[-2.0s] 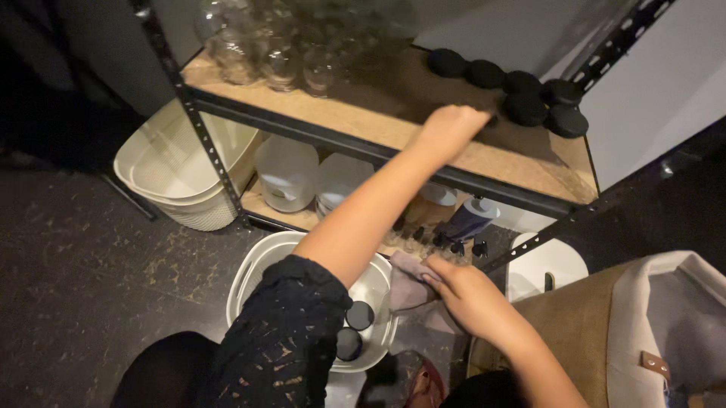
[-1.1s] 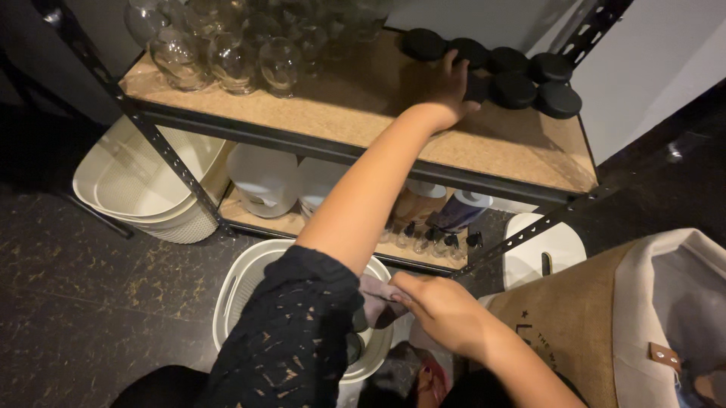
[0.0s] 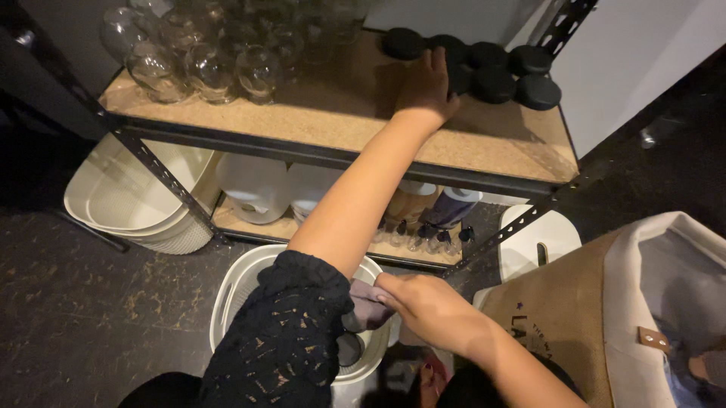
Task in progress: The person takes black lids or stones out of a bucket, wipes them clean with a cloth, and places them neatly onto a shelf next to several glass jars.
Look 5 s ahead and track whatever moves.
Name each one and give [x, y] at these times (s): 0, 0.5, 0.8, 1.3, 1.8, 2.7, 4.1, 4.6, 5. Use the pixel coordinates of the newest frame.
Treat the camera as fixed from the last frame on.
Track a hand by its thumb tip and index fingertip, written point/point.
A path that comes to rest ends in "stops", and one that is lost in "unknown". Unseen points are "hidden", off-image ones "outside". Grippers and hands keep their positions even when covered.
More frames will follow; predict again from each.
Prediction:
mauve cleaning cloth: [368, 306] [375, 307] [376, 311] [361, 319] [357, 319] [376, 292] [334, 261] [340, 255] [305, 276]
round black stone: hidden hidden hidden hidden [352, 349] [342, 280] hidden [340, 276] [298, 255]
left hand: [457, 96]/[444, 55] [413, 146]/[425, 129] [292, 237]/[294, 236] [308, 329]/[295, 315] [353, 363]/[341, 333] [343, 274]/[343, 266] [278, 237]/[323, 231] [313, 242]/[344, 234] [298, 235]/[330, 234]
right hand: [379, 298]/[396, 302] [390, 300]/[379, 285] [387, 304]/[383, 295] [371, 311]/[372, 309] [374, 320]/[372, 309] [393, 282]/[394, 277] [320, 316]/[298, 287] [362, 286]/[339, 266] [314, 346]/[296, 319]

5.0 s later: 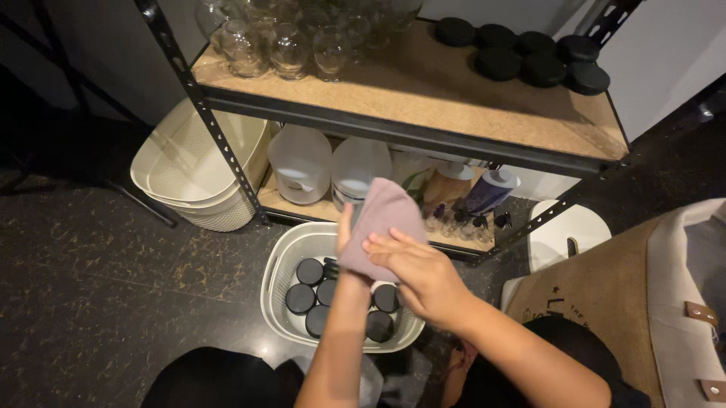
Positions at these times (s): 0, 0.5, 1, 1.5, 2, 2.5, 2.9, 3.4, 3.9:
mauve cleaning cloth: [383, 221] [411, 205] [400, 242] [392, 225] [407, 217] [422, 228] [421, 207] [404, 219] [407, 213]
round black stone: [357, 218] [400, 250] [362, 225] [376, 233] [389, 240] [379, 219] [379, 218] [378, 217] hidden
left hand: [360, 198]/[385, 201] [371, 204]/[397, 203] [338, 203]/[369, 195] [356, 197]/[380, 203] [368, 209]/[396, 203] [371, 198]/[378, 205] [370, 205]/[397, 205] [345, 203]/[375, 199] [355, 214]/[382, 207]
right hand: [395, 277]/[371, 261] [414, 244]/[394, 233] [418, 250]/[399, 236] [394, 274]/[371, 260] [418, 241]/[401, 226] [443, 217]/[431, 208] [406, 245]/[392, 222] [410, 246]/[400, 237] [395, 259]/[385, 242]

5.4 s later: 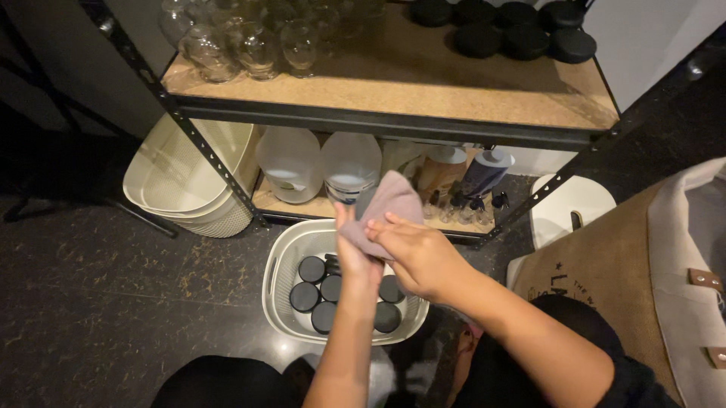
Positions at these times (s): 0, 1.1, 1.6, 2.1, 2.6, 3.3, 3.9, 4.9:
mauve cleaning cloth: [388, 207] [408, 217] [380, 198] [410, 215] [406, 219] [411, 220] [411, 222] [416, 246]
round black stone: [368, 204] [375, 206] [379, 208] [384, 211] [375, 214] [385, 207] [381, 204] [372, 212]
left hand: [333, 200]/[362, 190] [381, 211]/[370, 191] [384, 229]/[386, 211] [395, 214]/[391, 194] [388, 216]/[375, 208] [395, 210]/[373, 210] [390, 211]/[362, 205] [360, 198]/[360, 194]
right hand: [382, 252]/[371, 239] [415, 210]/[402, 199] [394, 237]/[372, 214] [417, 200]/[409, 181] [410, 212]/[402, 192] [418, 201]/[412, 185] [421, 203]/[412, 189] [415, 216]/[407, 201]

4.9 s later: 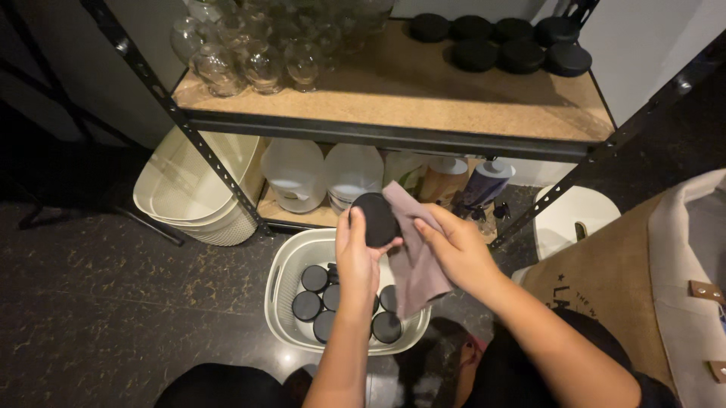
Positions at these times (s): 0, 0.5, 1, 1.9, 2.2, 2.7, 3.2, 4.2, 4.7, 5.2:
mauve cleaning cloth: [415, 254] [406, 255] [415, 244] [402, 235] [403, 236] [409, 233] [403, 240] [396, 245] [404, 228] [407, 192]
round black stone: [373, 220] [427, 78] [431, 56] [432, 50] [431, 48] [424, 51] stops
round black stone: hidden hidden hidden hidden hidden hidden [340, 264] [342, 262] [336, 207] [373, 223]
left hand: [361, 206]/[362, 203] [449, 106]/[409, 57] [456, 70]/[414, 42] [441, 63]/[407, 21] [440, 63]/[403, 18] [377, 168]/[378, 159] [375, 292]/[371, 279] [353, 263]/[329, 255] [330, 213]/[329, 199] [341, 203]/[381, 193]
right hand: [414, 224]/[407, 209] [412, 243]/[419, 248] [418, 237]/[424, 243] [418, 238]/[426, 244] [418, 238]/[427, 244] [427, 237]/[427, 231] [422, 245]/[428, 244] [410, 245]/[414, 244] [416, 214]/[420, 214] [422, 202]/[419, 201]

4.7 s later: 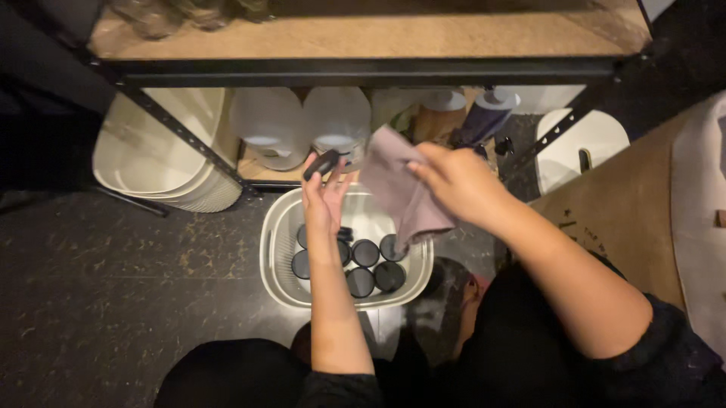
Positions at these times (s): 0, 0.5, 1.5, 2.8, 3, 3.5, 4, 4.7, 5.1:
mauve cleaning cloth: [399, 187] [400, 150] [363, 175] [363, 217] [381, 193] [356, 227] [376, 199] [364, 196] [393, 204]
round black stone: [322, 165] [364, 183] [367, 204] [330, 188] [354, 195] [326, 188] [354, 189] [343, 183] [339, 179]
left hand: [316, 174]/[313, 157] [325, 165]/[370, 148] [337, 166]/[362, 159] [308, 170]/[331, 158] [326, 175]/[354, 160] [304, 177]/[323, 154] [329, 175]/[351, 152] [325, 188]/[348, 171] [314, 161]/[336, 156]
right hand: [412, 171]/[416, 169] [419, 161]/[416, 159] [381, 219]/[365, 192] [378, 235]/[370, 221] [395, 205]/[384, 195] [365, 249]/[354, 231] [381, 208]/[373, 192] [371, 231]/[361, 217] [401, 164]/[387, 159]

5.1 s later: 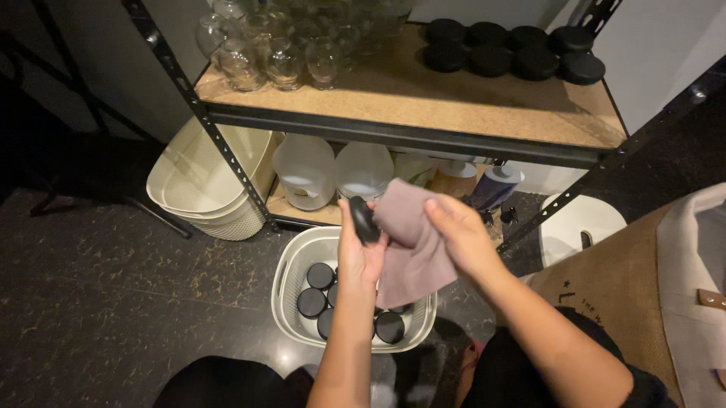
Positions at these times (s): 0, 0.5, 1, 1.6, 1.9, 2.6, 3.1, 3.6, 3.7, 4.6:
mauve cleaning cloth: [411, 241] [420, 217] [386, 219] [400, 215] [401, 227] [394, 231] [404, 215] [411, 208] [413, 203] [417, 235]
round black stone: [363, 220] [392, 219] [371, 215] [374, 220] [375, 223] [376, 220] [385, 226] [394, 231] [396, 233] [386, 207]
left hand: [346, 200]/[364, 200] [355, 200]/[389, 193] [346, 205]/[369, 201] [360, 210]/[387, 209] [348, 206]/[375, 199] [347, 208]/[370, 199] [367, 212]/[392, 209] [367, 213]/[389, 205] [371, 214]/[395, 208] [395, 211]/[382, 193]
right hand: [422, 208]/[410, 203] [428, 209]/[419, 200] [378, 259]/[371, 250] [385, 250]/[383, 244] [397, 236]/[398, 236] [396, 248]/[396, 239] [393, 252]/[393, 242] [410, 226]/[412, 222] [406, 231]/[406, 226] [424, 198]/[414, 194]

